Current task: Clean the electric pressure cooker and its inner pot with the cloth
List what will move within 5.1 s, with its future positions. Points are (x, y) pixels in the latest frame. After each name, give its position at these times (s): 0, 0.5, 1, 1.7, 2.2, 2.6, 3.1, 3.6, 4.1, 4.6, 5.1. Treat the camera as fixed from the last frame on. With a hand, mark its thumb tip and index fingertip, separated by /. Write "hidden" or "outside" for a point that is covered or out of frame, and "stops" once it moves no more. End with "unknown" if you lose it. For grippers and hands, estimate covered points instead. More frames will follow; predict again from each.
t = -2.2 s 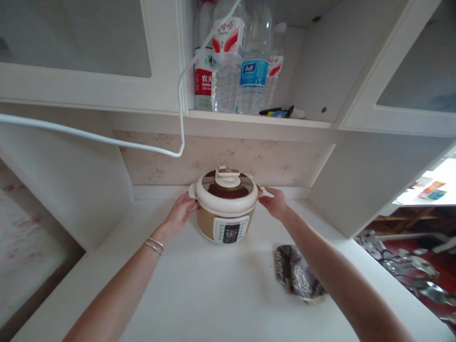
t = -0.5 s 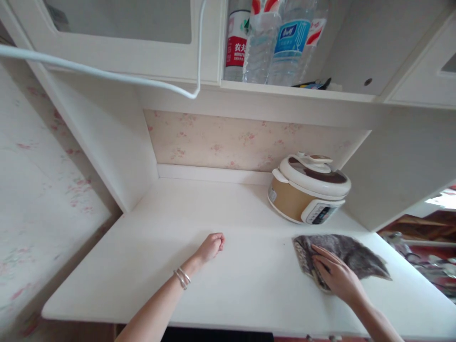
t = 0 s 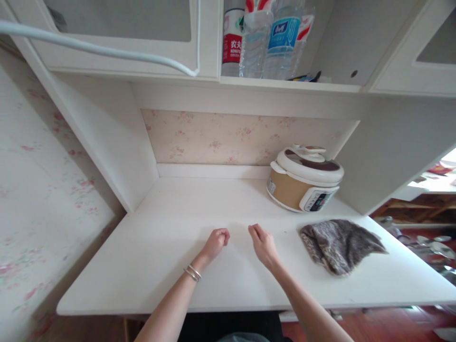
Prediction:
left hand: (224, 239)/(227, 242) (223, 237)/(223, 240) (224, 237)/(224, 240) (223, 237)/(224, 240) (223, 234)/(222, 237) (222, 233)/(225, 233) (223, 229)/(225, 229) (222, 224)/(227, 227) (224, 225)/(227, 228) (225, 226)/(226, 233) (226, 226)/(226, 234)
right hand: (251, 226)/(251, 236) (227, 226)/(225, 238) stops

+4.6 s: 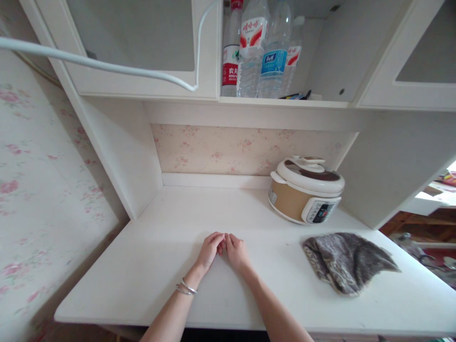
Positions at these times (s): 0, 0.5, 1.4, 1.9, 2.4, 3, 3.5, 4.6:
left hand: (224, 235)/(225, 242) (225, 235)/(225, 243) (224, 235)/(225, 243) (225, 235)/(225, 243) (224, 235)/(225, 243) (225, 235)/(225, 244) (235, 229)/(234, 237) (280, 174)/(281, 180)
right hand: (227, 235)/(225, 247) (227, 235)/(225, 247) (227, 235)/(226, 247) (227, 235)/(226, 247) (227, 235)/(226, 247) (227, 236)/(225, 248) (232, 249)/(236, 266) (274, 276)/(277, 290)

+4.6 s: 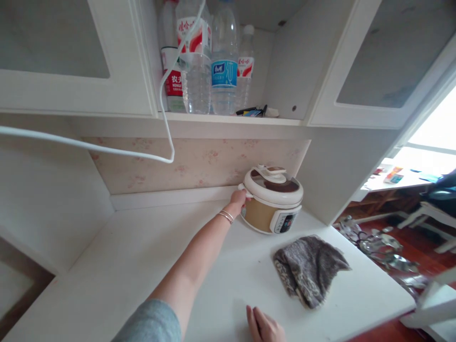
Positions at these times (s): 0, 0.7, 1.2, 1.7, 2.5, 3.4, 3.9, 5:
gold and white electric pressure cooker: (271, 200) (201, 208) (142, 213) (140, 214) (135, 213) (114, 219) (119, 224) (119, 224)
gray patterned cloth: (310, 269) (310, 269) (310, 264) (275, 261) outside outside outside outside
left hand: (247, 189)/(248, 194) (164, 194)/(163, 198) (96, 201)/(96, 208) (105, 279)/(107, 280) (164, 227)/(177, 211) (138, 247)/(153, 230) (213, 287)/(219, 285) (200, 274)/(205, 280)
right hand: (246, 311)/(250, 326) (243, 321)/(249, 336) (288, 278)/(290, 283) (264, 261)/(266, 251) outside/(100, 327) (77, 341)/(85, 310) (199, 300)/(195, 290) (199, 285)/(199, 292)

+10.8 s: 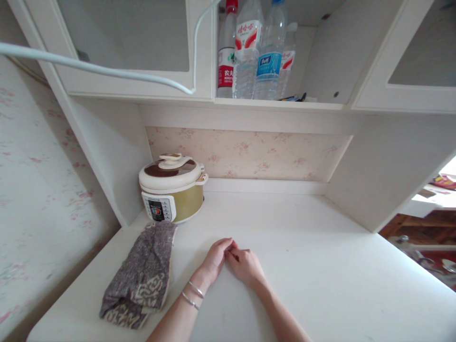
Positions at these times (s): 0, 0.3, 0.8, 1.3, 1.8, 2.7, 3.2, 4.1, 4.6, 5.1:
gold and white electric pressure cooker: (172, 189) (172, 189) (172, 189) (172, 189) (172, 189) (171, 187) (189, 190) (227, 192) stops
gray patterned cloth: (142, 276) (142, 276) (142, 276) (142, 276) (142, 276) (142, 276) (142, 276) (142, 276) (142, 268) (180, 252)
left hand: (233, 241)/(236, 248) (233, 240)/(237, 247) (233, 240)/(237, 247) (233, 241)/(236, 247) (228, 238)/(232, 244) (233, 245)/(233, 257) (234, 248)/(232, 261) (237, 251)/(235, 264) (236, 257)/(236, 267) unknown
right hand: (229, 253)/(230, 262) (229, 252)/(230, 261) (229, 253)/(230, 263) (229, 253)/(230, 262) (241, 252)/(234, 245) (199, 173)/(199, 176) (215, 178)/(215, 181) (256, 171)/(257, 168) (103, 311)/(129, 258) (189, 271)/(181, 260)

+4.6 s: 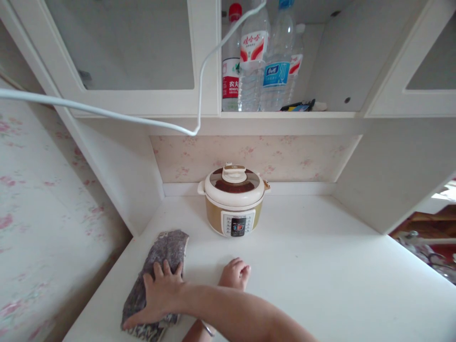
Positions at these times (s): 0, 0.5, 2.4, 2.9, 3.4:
gray patterned cloth: (158, 280) (192, 262) (249, 185) (297, 235) (301, 250)
right hand: (127, 331)/(145, 273) (203, 283)/(195, 271) (241, 200)/(244, 185) (304, 249)/(292, 231) (239, 168)/(239, 169)

